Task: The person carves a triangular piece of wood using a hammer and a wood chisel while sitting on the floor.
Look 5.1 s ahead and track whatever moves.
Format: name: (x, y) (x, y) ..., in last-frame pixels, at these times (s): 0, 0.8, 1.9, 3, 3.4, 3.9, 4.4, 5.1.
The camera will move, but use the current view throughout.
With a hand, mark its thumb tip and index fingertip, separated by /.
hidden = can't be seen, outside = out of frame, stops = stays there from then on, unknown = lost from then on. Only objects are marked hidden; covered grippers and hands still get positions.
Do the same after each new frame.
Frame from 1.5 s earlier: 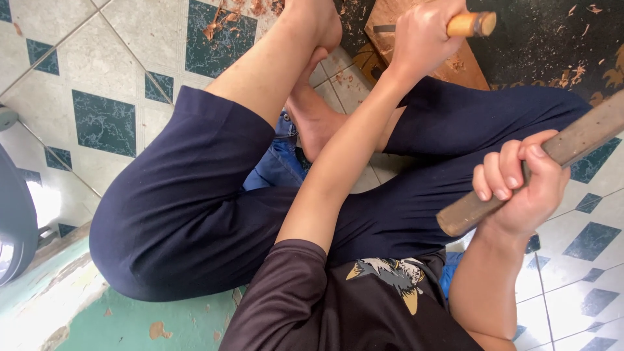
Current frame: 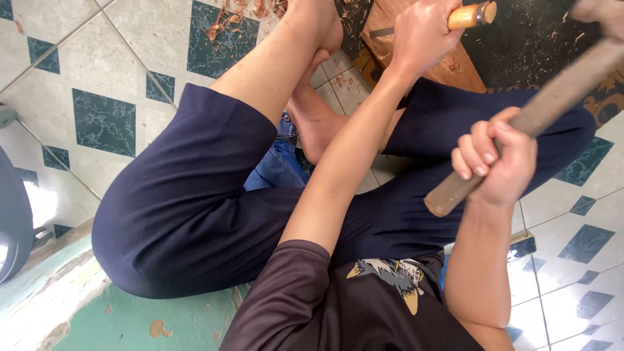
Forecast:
claw hammer with wooden handle: (541, 110) (545, 103) (531, 109) (526, 113) (486, 112) (521, 119) (525, 128) (544, 126)
wood chisel with yellow handle: (434, 22) (431, 27) (426, 33) (420, 35) (408, 35) (426, 31) (419, 31) (420, 35)
left hand: (459, 21)/(453, 14) (454, 22)/(444, 23) (448, 34)/(441, 30) (441, 37)/(439, 34) (431, 35)/(429, 31) (450, 31)/(447, 29) (440, 32)/(440, 28) (442, 36)/(436, 33)
right hand: (497, 127)/(498, 128) (516, 120)/(514, 118) (515, 124)/(495, 136) (477, 129)/(478, 130) (459, 134)/(456, 136) (482, 138)/(481, 143) (476, 143)/(478, 141) (496, 137)/(497, 139)

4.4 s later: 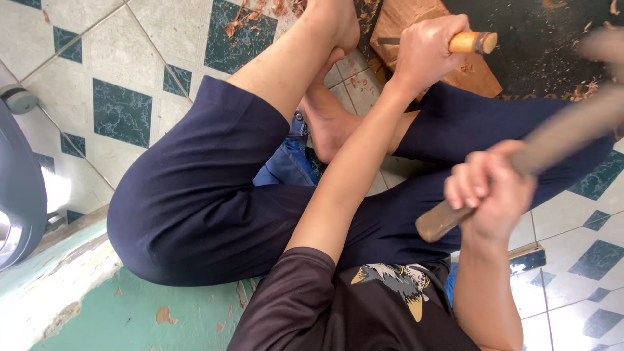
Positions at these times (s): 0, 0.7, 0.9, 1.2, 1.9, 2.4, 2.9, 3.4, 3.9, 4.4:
claw hammer with wooden handle: (541, 148) (561, 147) (516, 133) (512, 138) (507, 140) (542, 160) (569, 151) (502, 143) (553, 152) outside
wood chisel with yellow handle: (438, 42) (439, 45) (440, 44) (440, 47) (439, 47) (427, 45) (435, 41) (434, 41) (444, 37) (400, 3)
left hand: (460, 44)/(460, 40) (461, 48)/(455, 45) (460, 48)/(454, 45) (458, 49)/(452, 46) (461, 53)/(458, 45) (448, 47)/(441, 43) (458, 45)/(454, 42) (455, 41)/(452, 38) (467, 41)/(473, 29) outside
right hand: (490, 159)/(492, 157) (510, 154)/(512, 157) (490, 150)/(491, 147) (487, 152)/(487, 153) (480, 154)/(479, 155) (493, 165)/(495, 168) (517, 164)/(519, 170) (479, 162)/(479, 163) (510, 167)/(510, 175) outside

